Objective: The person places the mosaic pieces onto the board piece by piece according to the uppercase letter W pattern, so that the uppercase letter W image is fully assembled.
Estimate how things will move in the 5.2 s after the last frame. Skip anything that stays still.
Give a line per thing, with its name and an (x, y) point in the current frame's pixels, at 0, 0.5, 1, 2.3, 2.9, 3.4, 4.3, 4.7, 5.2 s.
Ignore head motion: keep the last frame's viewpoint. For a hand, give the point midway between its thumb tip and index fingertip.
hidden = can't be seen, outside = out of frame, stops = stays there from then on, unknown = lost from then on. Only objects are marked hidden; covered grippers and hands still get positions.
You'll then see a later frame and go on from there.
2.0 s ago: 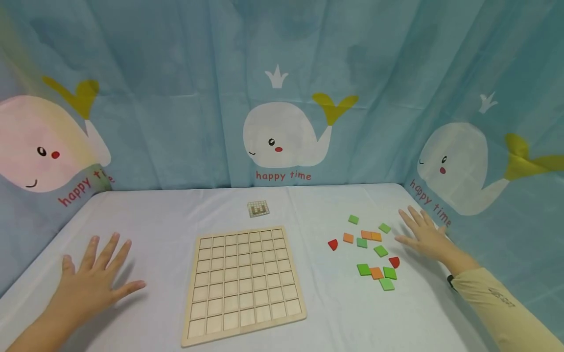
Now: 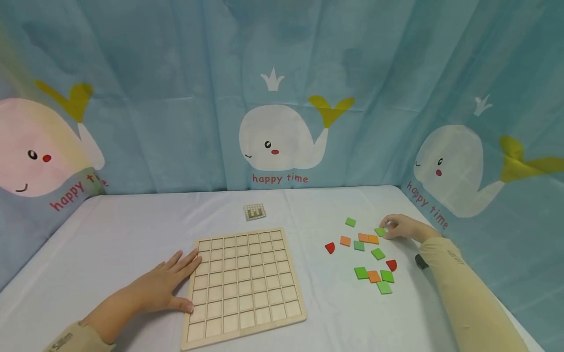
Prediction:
green square tile: (381, 232) (380, 230) (383, 225) (358, 222) (336, 226) (316, 231) (289, 244) (282, 251) (275, 250)
right hand: (380, 235) (380, 235) (382, 232) (357, 227) (334, 231) (314, 237) (286, 250) (279, 257) (271, 256)

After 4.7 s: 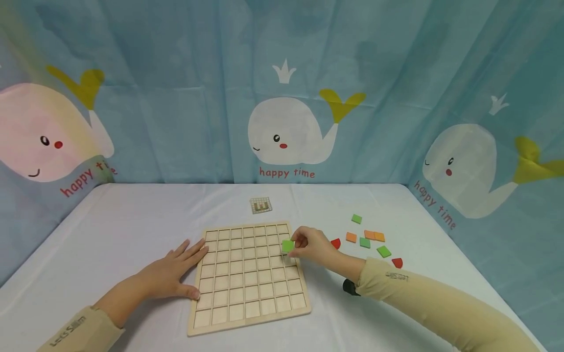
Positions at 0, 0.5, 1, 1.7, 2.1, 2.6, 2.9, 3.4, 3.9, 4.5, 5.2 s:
green square tile: (288, 245) (282, 244) (276, 248) stops
right hand: (285, 251) (277, 250) (271, 253) (270, 253) (281, 243) (310, 221) (327, 218) (350, 217) (366, 221) (376, 236) (374, 240)

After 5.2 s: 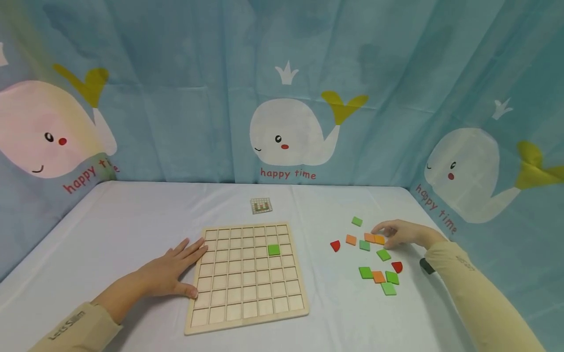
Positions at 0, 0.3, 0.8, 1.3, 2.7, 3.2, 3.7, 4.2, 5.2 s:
orange square tile: (380, 239) (379, 239) (380, 239) (387, 232) (339, 245) (314, 257) (296, 260) (287, 261) (276, 261)
right hand: (374, 243) (375, 244) (376, 244) (380, 237) (334, 249) (310, 262) (291, 265) (283, 267) (270, 266)

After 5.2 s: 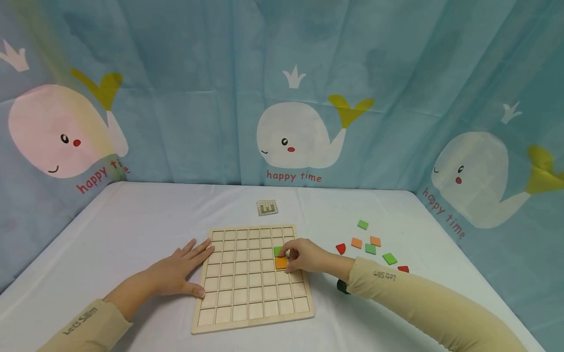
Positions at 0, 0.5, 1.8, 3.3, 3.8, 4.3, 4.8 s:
right hand: (276, 267) (286, 257) (358, 219) (359, 230) (361, 225) (363, 224) (358, 224)

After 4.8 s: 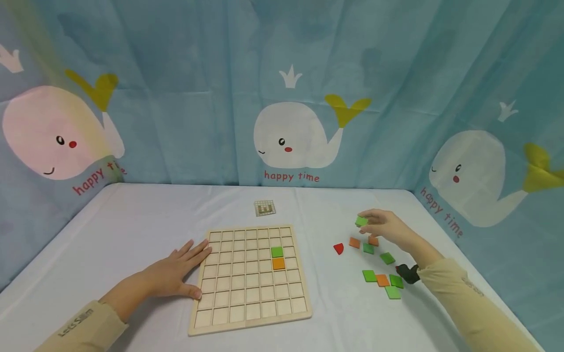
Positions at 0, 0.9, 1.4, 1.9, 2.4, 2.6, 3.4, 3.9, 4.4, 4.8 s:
green square tile: (361, 222) (332, 233) (325, 243) (313, 257) (298, 267) (292, 271) (281, 276) stops
right hand: (356, 223) (328, 237) (321, 248) (309, 263) (293, 273) (288, 277) (277, 283) (276, 284) (289, 269) (314, 254)

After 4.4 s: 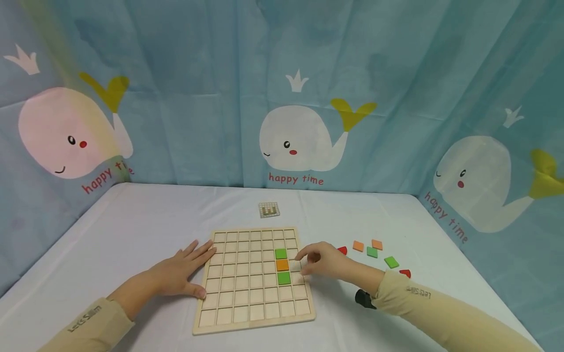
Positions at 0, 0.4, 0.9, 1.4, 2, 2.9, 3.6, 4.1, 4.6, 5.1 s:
red quarter-circle tile: (343, 250) (343, 250) (343, 250) (342, 251) (341, 251) (325, 254) (316, 253) (307, 260) (297, 276) (290, 290)
right hand: (293, 270) (317, 256) (334, 255) (336, 255) (336, 256) (318, 256) (310, 254) (303, 260) (294, 275) (287, 291)

